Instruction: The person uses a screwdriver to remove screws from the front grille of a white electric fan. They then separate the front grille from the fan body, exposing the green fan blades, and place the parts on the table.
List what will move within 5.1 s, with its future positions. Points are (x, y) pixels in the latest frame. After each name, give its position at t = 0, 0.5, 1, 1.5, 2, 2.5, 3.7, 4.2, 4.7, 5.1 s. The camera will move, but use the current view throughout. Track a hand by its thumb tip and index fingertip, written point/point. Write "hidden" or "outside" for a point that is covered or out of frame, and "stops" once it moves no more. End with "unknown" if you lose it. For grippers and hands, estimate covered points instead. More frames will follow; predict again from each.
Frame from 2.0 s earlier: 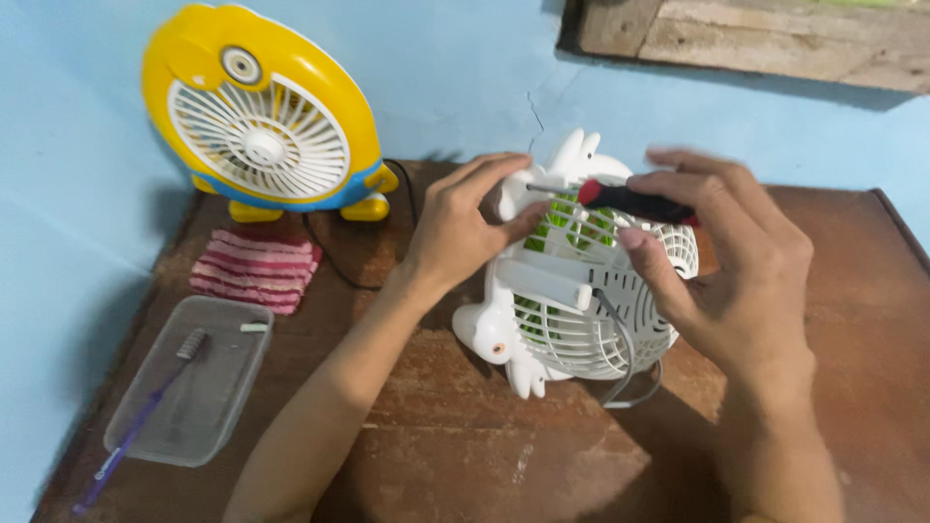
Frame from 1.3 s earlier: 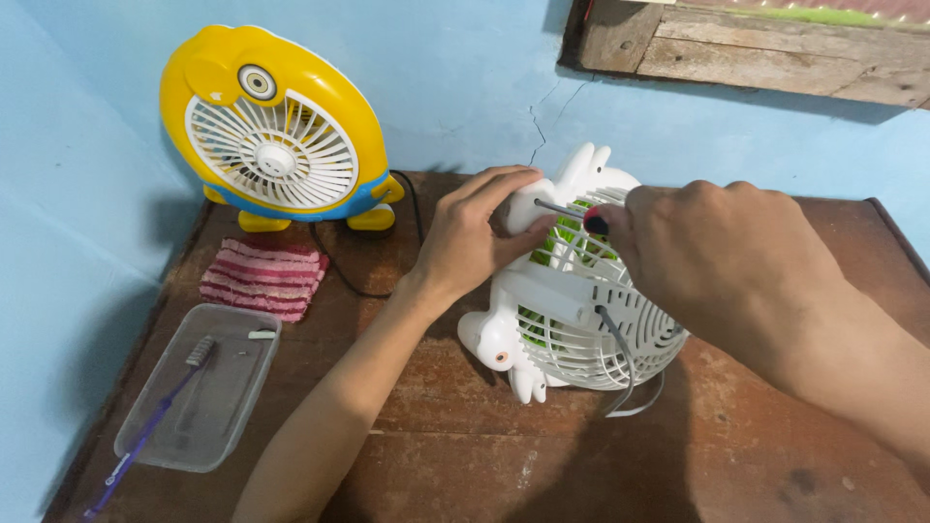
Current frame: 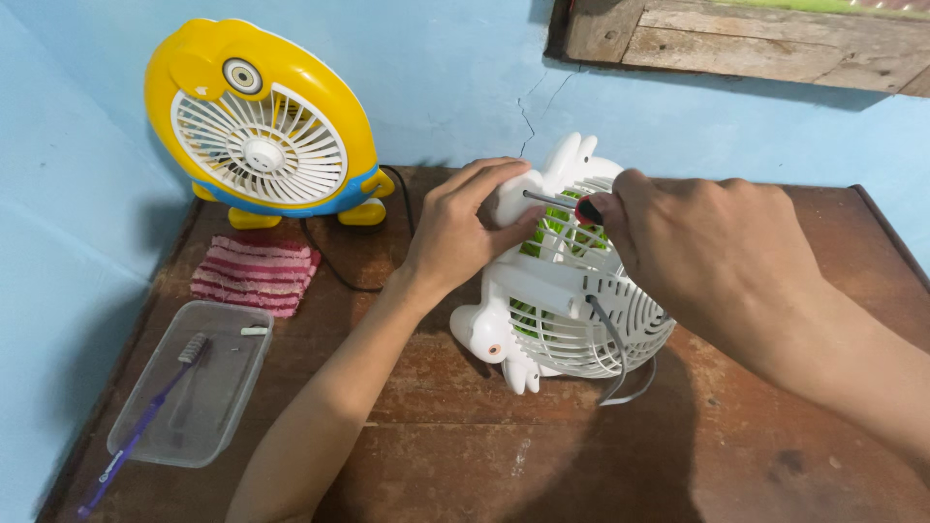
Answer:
right hand: (608, 214)/(659, 225) (595, 227)/(647, 195) (594, 232)/(657, 219) (600, 222)/(653, 216) (593, 229)/(649, 216) (592, 202)/(643, 211) (595, 234)/(655, 231) (599, 226)/(651, 224) (599, 231)/(645, 204) (600, 237)/(640, 210)

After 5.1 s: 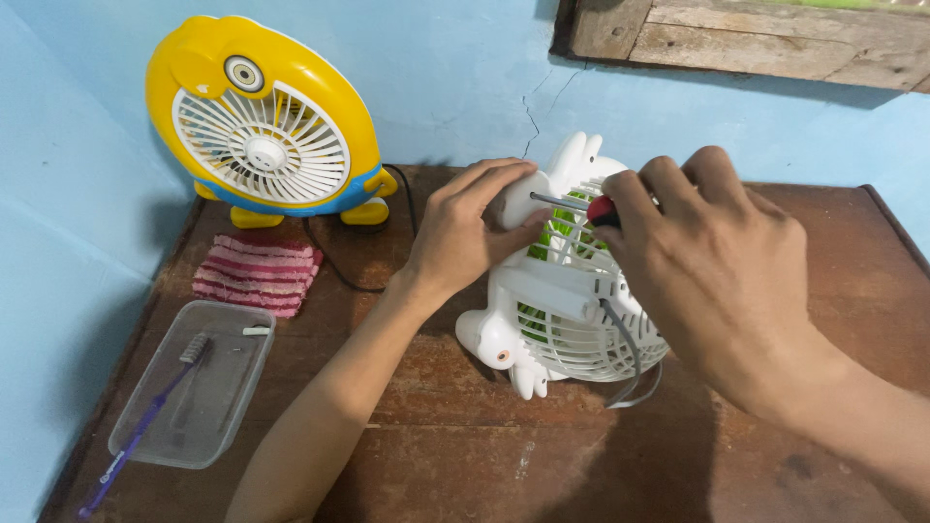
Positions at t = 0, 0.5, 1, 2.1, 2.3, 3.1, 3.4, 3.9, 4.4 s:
red and black screwdriver: (600, 211) (656, 211) (645, 160) (575, 189) (592, 186) (629, 160) (694, 130) (638, 135) (660, 153)
white fan body with rear cage and blades: (589, 301) (594, 288) (595, 288) (608, 302) (611, 305) (606, 292) (622, 288) (591, 293) (583, 290)
white fan front cover with green grille: (543, 244) (542, 242) (542, 244) (519, 277) (518, 275) (517, 255) (570, 242) (552, 232) (551, 236)
left hand: (548, 218)/(530, 168) (552, 216)/(533, 165) (547, 218)/(535, 165) (515, 242)/(555, 179) (514, 239)/(555, 178) (537, 232)/(552, 159) (533, 240)/(562, 168) (544, 209)/(531, 176) (531, 200)/(527, 171)
right hand: (602, 236)/(643, 208) (657, 230)/(691, 200) (639, 181)/(668, 190) (535, 251)/(589, 199) (539, 251)/(600, 204) (600, 193)/(605, 186) (640, 182)/(666, 170) (592, 175)/(610, 177) (616, 188)/(649, 192)

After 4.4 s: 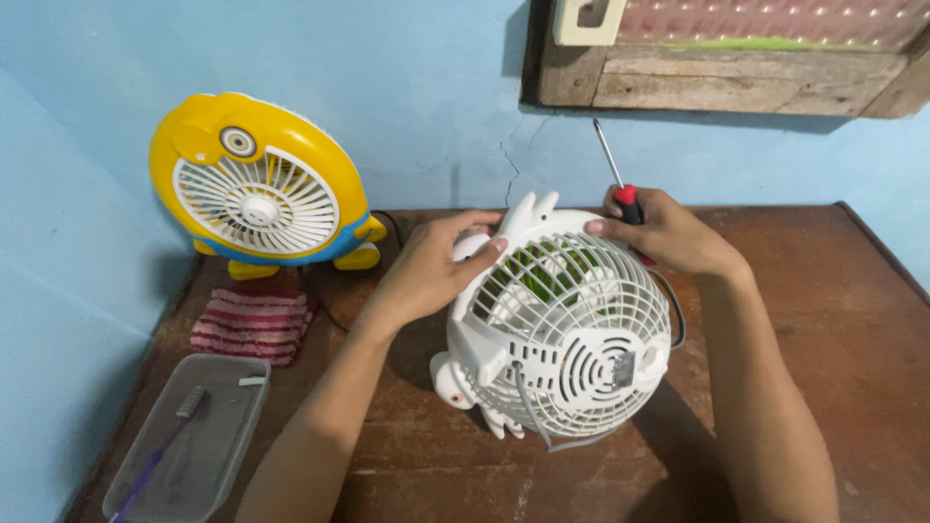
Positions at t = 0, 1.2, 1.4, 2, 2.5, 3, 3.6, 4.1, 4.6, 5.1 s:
red and black screwdriver: (625, 195) (643, 177) (646, 171) (626, 210) (600, 234) (618, 239) (602, 232) (611, 230) (596, 230) (596, 230)
white fan body with rear cage and blades: (564, 325) (552, 301) (547, 292) (549, 297) (545, 301) (546, 299) (539, 295) stops
white fan front cover with green grille: (530, 276) (532, 258) (526, 244) (528, 254) (518, 256) (513, 265) (499, 270) stops
left hand: (506, 245)/(503, 218) (526, 205)/(515, 201) (527, 198)/(521, 194) (527, 206)/(509, 197) (528, 212)/(511, 205) (528, 231)/(509, 212) (519, 219)/(501, 203) (516, 224)/(505, 207) (504, 214)/(491, 206) (507, 212)/(491, 205)
right hand: (587, 228)/(619, 230) (622, 205)/(632, 189) (642, 202)/(646, 163) (644, 224)/(656, 193) (614, 251)/(629, 227) (637, 244)/(644, 221) (616, 256)/(616, 217) (608, 250)/(644, 219) (586, 237)/(612, 195) (606, 230)/(623, 187)

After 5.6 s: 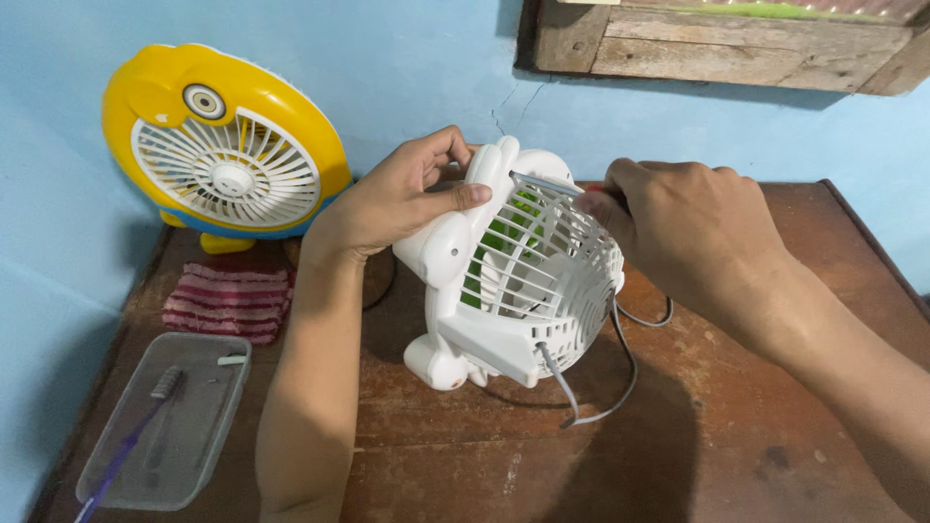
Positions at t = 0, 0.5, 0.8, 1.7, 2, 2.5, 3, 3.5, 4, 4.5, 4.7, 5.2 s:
red and black screwdriver: (594, 193) (596, 201) (595, 203) (592, 196) (592, 194) (589, 197) (582, 198) (587, 202) (590, 209) (635, 173) (597, 126) (596, 109)
white fan body with rear cage and blades: (527, 273) (527, 276) (529, 273) (527, 274) (530, 273) (530, 273) (526, 274) (528, 280) (530, 280) (537, 281) (543, 283) (555, 286)
white fan front cover with green grille: (480, 251) (478, 255) (480, 253) (477, 256) (480, 254) (478, 254) (475, 255) (473, 262) (468, 262) (432, 271) (439, 271) (454, 272)
left hand: (488, 195)/(471, 183) (489, 198)/(468, 185) (489, 194)/(469, 183) (486, 199)/(468, 184) (487, 197)/(470, 184) (487, 198)/(469, 185) (483, 199)/(465, 184) (484, 207)/(467, 186) (485, 207)/(468, 186) (492, 205)/(474, 186) (502, 212)/(480, 190) (519, 199)/(499, 192)
right hand: (585, 206)/(628, 206) (574, 219)/(619, 197) (579, 221)/(622, 203) (596, 210)/(611, 135) (583, 209)/(613, 126) (586, 213)/(617, 142) (588, 216)/(615, 153) (575, 217)/(626, 133) (584, 232)/(609, 191) (611, 207)/(650, 209) (549, 169)/(576, 176) (548, 166)/(581, 157)

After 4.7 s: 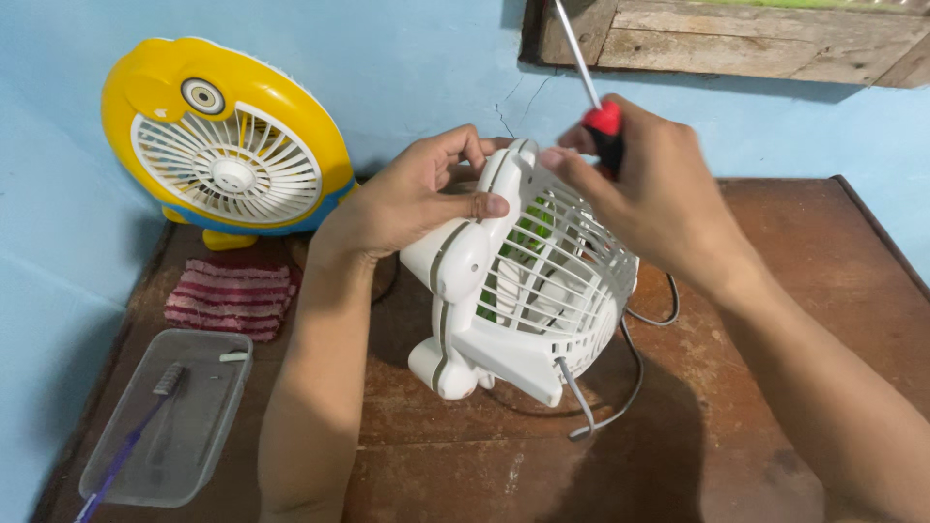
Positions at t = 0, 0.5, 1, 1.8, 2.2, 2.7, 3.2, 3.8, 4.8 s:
red and black screwdriver: (603, 119) (603, 101) (618, 105) (615, 127) (613, 118) (609, 95) (643, 163) (663, 173) (583, 121)
white fan body with rear cage and blades: (546, 279) (558, 282) (566, 288) (570, 294) (564, 287) (543, 279) (527, 270) (530, 274) (540, 285)
white fan front cover with green grille: (440, 266) (456, 267) (476, 261) (482, 259) (476, 255) (477, 256) (495, 233) (505, 230) (482, 251)
left hand: (505, 206)/(483, 184) (522, 193)/(502, 186) (505, 184)/(487, 179) (491, 181)/(484, 177) (487, 182)/(481, 147) (505, 214)/(486, 203) (473, 205)/(471, 203) (468, 206)/(469, 203) (494, 232)/(507, 203)
right hand: (554, 163)/(581, 170) (553, 160)/(586, 151) (571, 167)/(597, 156) (573, 166)/(595, 178) (565, 167)/(597, 170) (558, 142)/(595, 148) (606, 200)/(632, 196) (618, 211)/(652, 199) (541, 187)/(588, 176)

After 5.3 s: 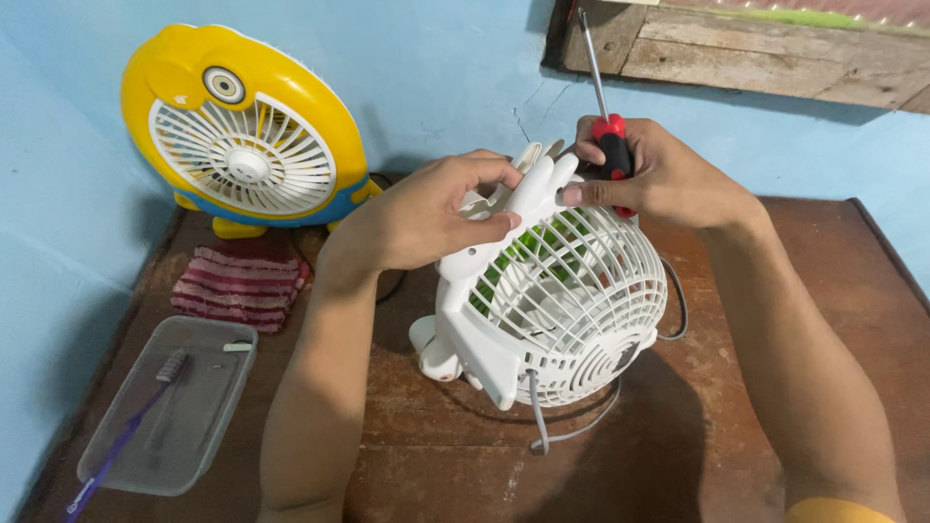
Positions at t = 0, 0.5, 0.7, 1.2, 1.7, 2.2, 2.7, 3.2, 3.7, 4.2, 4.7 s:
red and black screwdriver: (609, 129) (616, 137) (633, 163) (653, 231) (686, 229) (689, 253) (670, 255) (711, 272) (718, 288) (738, 298) (868, 319)
white fan body with rear cage and blades: (557, 291) (551, 297) (544, 292) (545, 295) (540, 289) (545, 291) (521, 325) (533, 328) (585, 285) (597, 288) (664, 298)
white fan front cover with green grille: (506, 253) (505, 258) (500, 252) (504, 256) (500, 250) (492, 271) (509, 230) (546, 222) (518, 188) (435, 218) (453, 237)
left hand: (523, 228)/(527, 206) (516, 235)/(537, 195) (510, 227)/(535, 186) (510, 227)/(528, 180) (505, 220)/(518, 172) (521, 238)/(528, 188) (625, 303)/(622, 244) (653, 294)/(657, 247) (470, 189)/(507, 132) (358, 205)/(361, 167) (374, 238)/(357, 211)
right hand: (564, 200)/(609, 176) (557, 209)/(594, 177) (597, 195)/(620, 182) (672, 265)/(674, 213) (680, 264)/(690, 250) (612, 323)/(645, 256) (644, 283)/(637, 261) (704, 282)/(655, 261) (681, 300)/(675, 287) (693, 312)/(690, 299) (779, 328)/(814, 304)

